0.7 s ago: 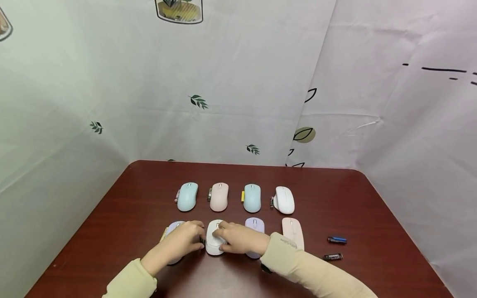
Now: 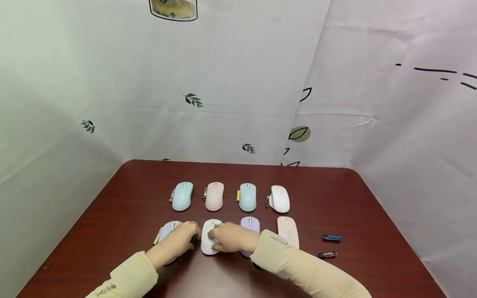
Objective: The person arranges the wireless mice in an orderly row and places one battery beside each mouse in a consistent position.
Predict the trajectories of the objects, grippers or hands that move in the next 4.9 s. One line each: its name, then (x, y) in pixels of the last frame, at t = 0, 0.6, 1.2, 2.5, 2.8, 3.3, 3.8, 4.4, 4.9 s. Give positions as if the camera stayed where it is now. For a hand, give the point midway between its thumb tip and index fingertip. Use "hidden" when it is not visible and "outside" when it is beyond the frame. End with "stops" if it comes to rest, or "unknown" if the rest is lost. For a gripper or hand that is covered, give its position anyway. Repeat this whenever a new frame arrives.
left hand: (191, 248) (192, 244) (190, 241) (226, 226) (244, 229) (266, 245) (310, 259) (326, 264) (338, 263)
right hand: (208, 247) (207, 249) (206, 243) (260, 206) (275, 203) (306, 198) (327, 201) (349, 203) (345, 202)

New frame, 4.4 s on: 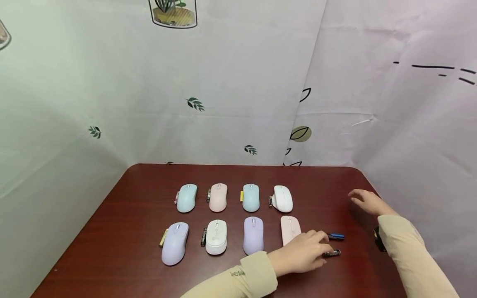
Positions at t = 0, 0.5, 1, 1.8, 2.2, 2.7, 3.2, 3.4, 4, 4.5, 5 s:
black battery with silver lettering: (332, 253) hidden hidden hidden hidden hidden hidden hidden (283, 244) (261, 231) (244, 222)
left hand: (329, 261) (342, 260) unknown
right hand: (351, 201) (348, 200) (339, 200) (337, 204) (329, 202) (314, 199) (297, 202) (289, 203) (276, 211) (266, 216) (257, 226)

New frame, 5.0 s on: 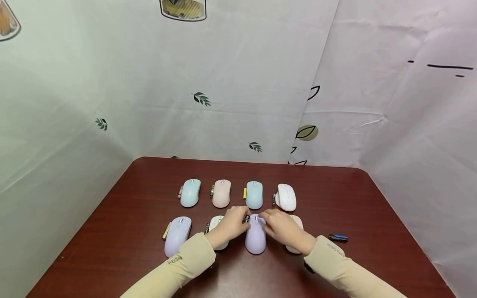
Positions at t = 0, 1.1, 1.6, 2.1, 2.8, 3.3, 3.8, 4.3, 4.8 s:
black battery with silver lettering: (247, 219) (244, 224) (241, 228) stops
left hand: (247, 223) (242, 231) (241, 229) (243, 230) (246, 234) (270, 233) (290, 230) (320, 233) (347, 246)
right hand: (260, 224) (250, 232) (250, 232) (249, 232) (268, 216) (294, 204) (316, 200) (337, 193) (353, 195)

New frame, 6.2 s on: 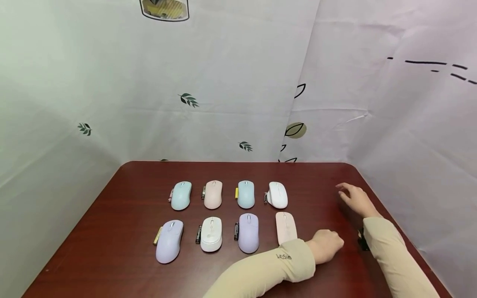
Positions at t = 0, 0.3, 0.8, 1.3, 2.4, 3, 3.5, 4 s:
blue battery: hidden hidden hidden hidden (272, 220) hidden hidden (275, 232)
left hand: (334, 253) (331, 251) (324, 249) (304, 241) (271, 225) (273, 235) stops
right hand: (338, 192) (330, 189) (316, 188) (298, 191) (279, 227) (279, 233) stops

